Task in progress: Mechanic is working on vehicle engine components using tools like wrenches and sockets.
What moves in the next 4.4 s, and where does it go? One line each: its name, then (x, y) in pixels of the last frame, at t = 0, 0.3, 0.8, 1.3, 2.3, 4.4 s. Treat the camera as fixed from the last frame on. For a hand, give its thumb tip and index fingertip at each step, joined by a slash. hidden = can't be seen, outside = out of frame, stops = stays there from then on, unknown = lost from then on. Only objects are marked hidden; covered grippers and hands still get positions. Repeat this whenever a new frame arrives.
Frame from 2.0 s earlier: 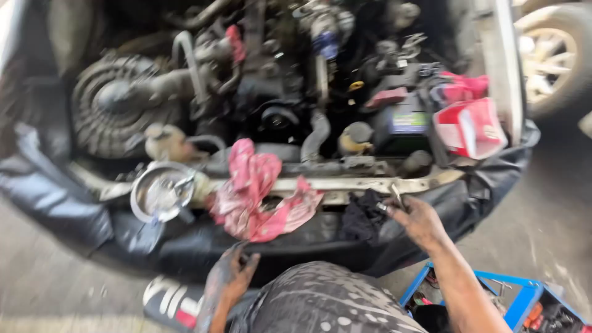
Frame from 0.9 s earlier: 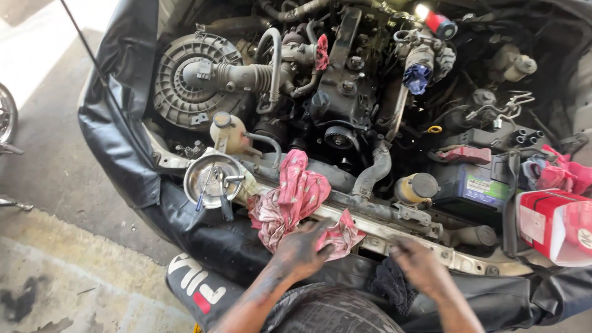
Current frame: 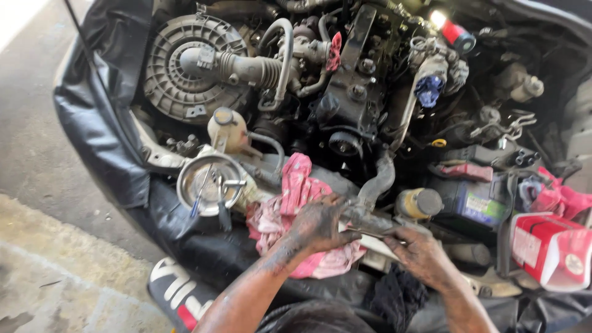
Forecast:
socket extension bar: (368, 232) (424, 110) hidden hidden hidden hidden
left hand: (357, 239)/(355, 199) (392, 158)/(386, 145) (388, 158)/(381, 151) (386, 163)/(378, 157) (384, 161)/(375, 158) (247, 197)/(238, 189)
right hand: (387, 243)/(388, 240) (441, 118)/(442, 112) (395, 61)/(397, 61) (401, 61)/(394, 61) (392, 71)/(393, 71) unknown

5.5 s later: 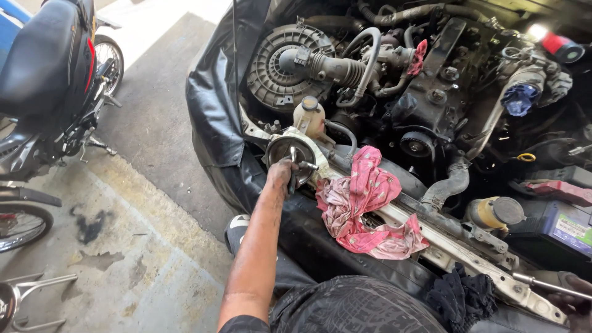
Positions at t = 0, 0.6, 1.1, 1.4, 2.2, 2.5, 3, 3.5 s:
ratchet wrench with dark handle: (293, 170) (300, 176) (299, 184) (299, 182) (276, 181) (303, 182) (375, 200) (415, 201)
socket extension bar: (550, 286) (525, 293) (398, 197) (321, 139) hidden hidden (391, 204) hidden
left hand: (294, 165)/(296, 166) (301, 180)/(301, 171) (297, 185)/(305, 172) (299, 186)/(307, 173) (278, 185)/(286, 166) (301, 177)/(309, 175) (376, 198)/(382, 199) (417, 200)/(417, 195)
right hand: (590, 281)/(580, 278) (562, 294)/(534, 286) (468, 217)/(469, 220) (321, 156)/(333, 149) (310, 146)/(318, 146) (331, 156)/(338, 150) (388, 208)/(394, 202) (408, 209)/(407, 188)

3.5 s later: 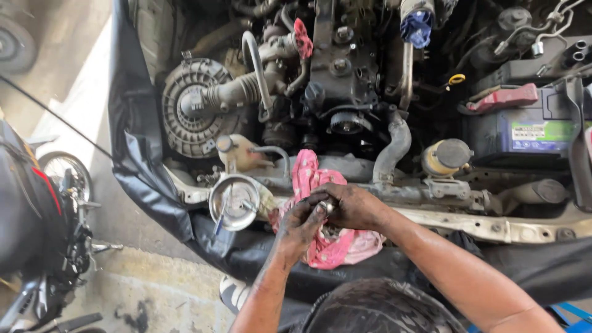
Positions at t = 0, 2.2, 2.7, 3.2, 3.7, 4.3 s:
ratchet wrench with dark handle: (326, 209) (357, 3) hidden hidden hidden hidden
left hand: (323, 209)/(327, 199) (353, 5)/outside (370, 7)/outside (350, 21)/(355, 4) (360, 20)/(366, 9) (355, 17)/(352, 6)

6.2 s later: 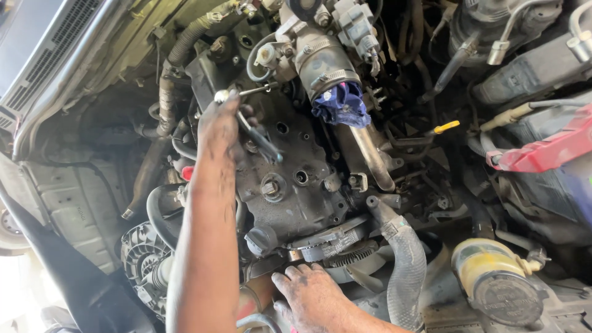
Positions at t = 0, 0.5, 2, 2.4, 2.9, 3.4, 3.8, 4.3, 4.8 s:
ratchet wrench with dark handle: (248, 128) (275, 303) (267, 271) (257, 280) (257, 280) (255, 280) (255, 280) (259, 278) (252, 280)
socket extension bar: (254, 90) (258, 243) (259, 273) (246, 282) stops
left hand: (233, 93)/(239, 99) (237, 275)/(251, 260) (256, 282)/(273, 261) (243, 294)/(261, 266) (241, 296)/(263, 265) (238, 299)/(260, 267) (238, 299)/(261, 267) (244, 292)/(262, 266) (241, 289)/(255, 270)
right hand: (278, 312)/(276, 278) (293, 244)/(290, 228) (313, 86)/(304, 65) (313, 69)/(313, 46) (308, 72)/(306, 50) (309, 68)/(304, 47) (308, 69)/(301, 49) (302, 75)/(296, 54) (297, 84)/(294, 64)

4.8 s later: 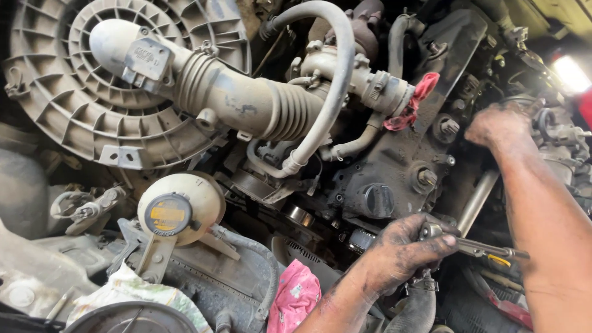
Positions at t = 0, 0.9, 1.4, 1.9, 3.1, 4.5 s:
ratchet wrench with dark handle: (427, 235) (427, 228) (431, 229) (443, 238) (443, 227) (449, 230)
socket extension bar: (487, 249) (490, 234) (491, 238) (503, 252) (495, 236) (498, 239)
left hand: (450, 242)/(453, 235) (446, 231)/(445, 223) (459, 242)/(453, 227) (476, 251)/(467, 244) (476, 237)/(471, 230) (483, 245)/(470, 235)
right hand: (473, 135)/(479, 122) (471, 130)/(478, 117) (472, 130)/(472, 123) (479, 135)/(485, 126) (489, 134)/(498, 116) (494, 133)/(500, 121)

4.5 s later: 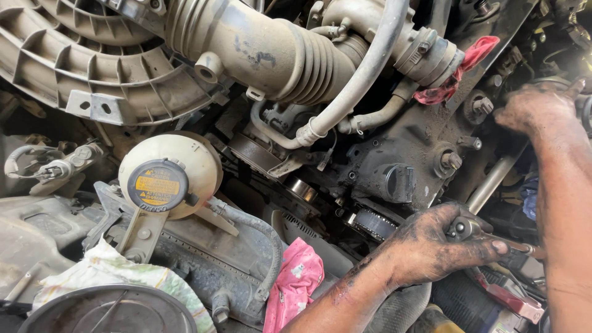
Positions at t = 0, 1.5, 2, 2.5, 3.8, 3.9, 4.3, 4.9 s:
ratchet wrench with dark handle: (459, 230) (458, 233) (459, 236) (464, 237) (456, 284) (466, 295) (560, 294) (528, 94)
socket extension bar: (513, 245) (512, 248) (511, 251) (518, 253) (514, 279) (532, 275) (532, 224) (489, 88)
left hand: (500, 254)/(479, 235) (500, 258)/(477, 240) (499, 260)/(478, 243) (506, 258)/(487, 245) (477, 265)/(473, 253) (466, 254)/(486, 255) outside/(526, 271) (497, 270)/(462, 197)
right hand: (502, 117)/(509, 105) (505, 120)/(516, 100) (503, 122)/(517, 102) (502, 118)/(519, 97) outside outside outside/(437, 297) (551, 83)/(526, 99)

